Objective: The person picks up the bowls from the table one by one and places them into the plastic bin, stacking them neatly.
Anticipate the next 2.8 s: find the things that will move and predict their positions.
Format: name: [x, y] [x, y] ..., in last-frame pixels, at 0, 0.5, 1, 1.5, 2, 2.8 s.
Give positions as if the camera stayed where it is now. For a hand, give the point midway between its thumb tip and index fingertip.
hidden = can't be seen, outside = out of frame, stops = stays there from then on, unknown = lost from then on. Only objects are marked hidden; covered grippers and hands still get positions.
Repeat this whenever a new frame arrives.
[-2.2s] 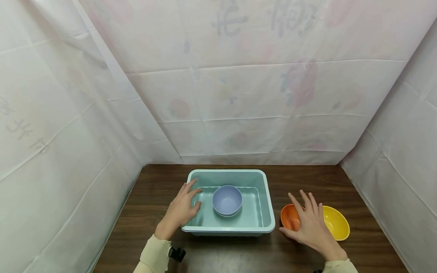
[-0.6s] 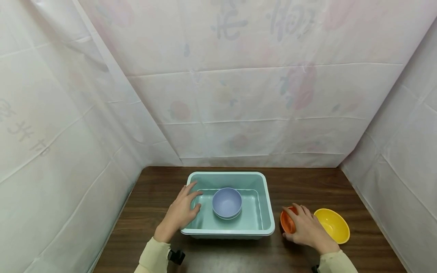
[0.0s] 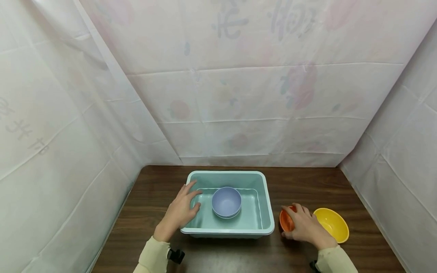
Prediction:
orange bowl: [295, 220] [295, 216] [296, 202] [293, 189] [286, 179] hidden
right hand: [277, 223] [276, 218] [278, 203] [275, 188] [268, 178] unknown

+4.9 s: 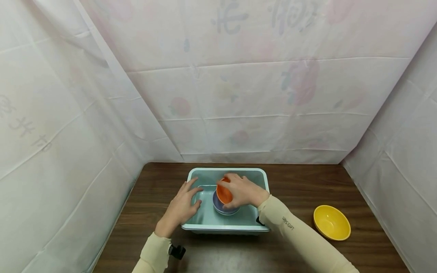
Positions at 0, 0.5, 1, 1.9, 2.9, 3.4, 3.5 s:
right hand: [214, 196] [212, 201] [212, 205] [214, 203] [217, 188] [230, 179] [234, 179]

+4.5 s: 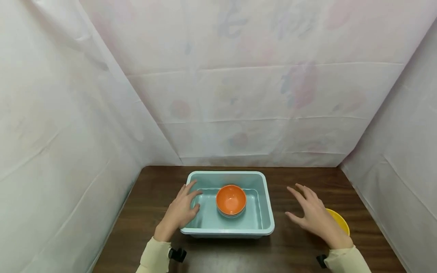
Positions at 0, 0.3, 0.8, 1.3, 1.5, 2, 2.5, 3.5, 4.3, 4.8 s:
yellow bowl: [332, 225] [332, 225] [332, 225] [332, 225] [332, 225] [330, 224] [320, 218] [300, 201] [290, 190] [283, 183]
right hand: [282, 201] [292, 207] [306, 212] [306, 217] [306, 219] [308, 223] [300, 218] [280, 203] [269, 191] [263, 184]

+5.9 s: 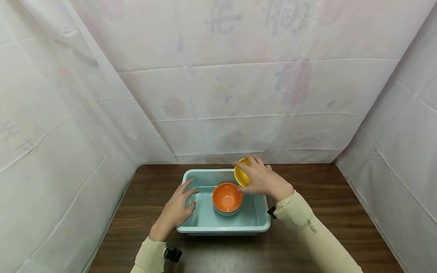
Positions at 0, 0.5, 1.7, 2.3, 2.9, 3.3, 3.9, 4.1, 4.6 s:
yellow bowl: [249, 173] [239, 177] [228, 187] [226, 190] [226, 193] [227, 195] stops
right hand: [229, 177] [220, 183] [209, 194] [208, 197] [209, 200] [209, 205] stops

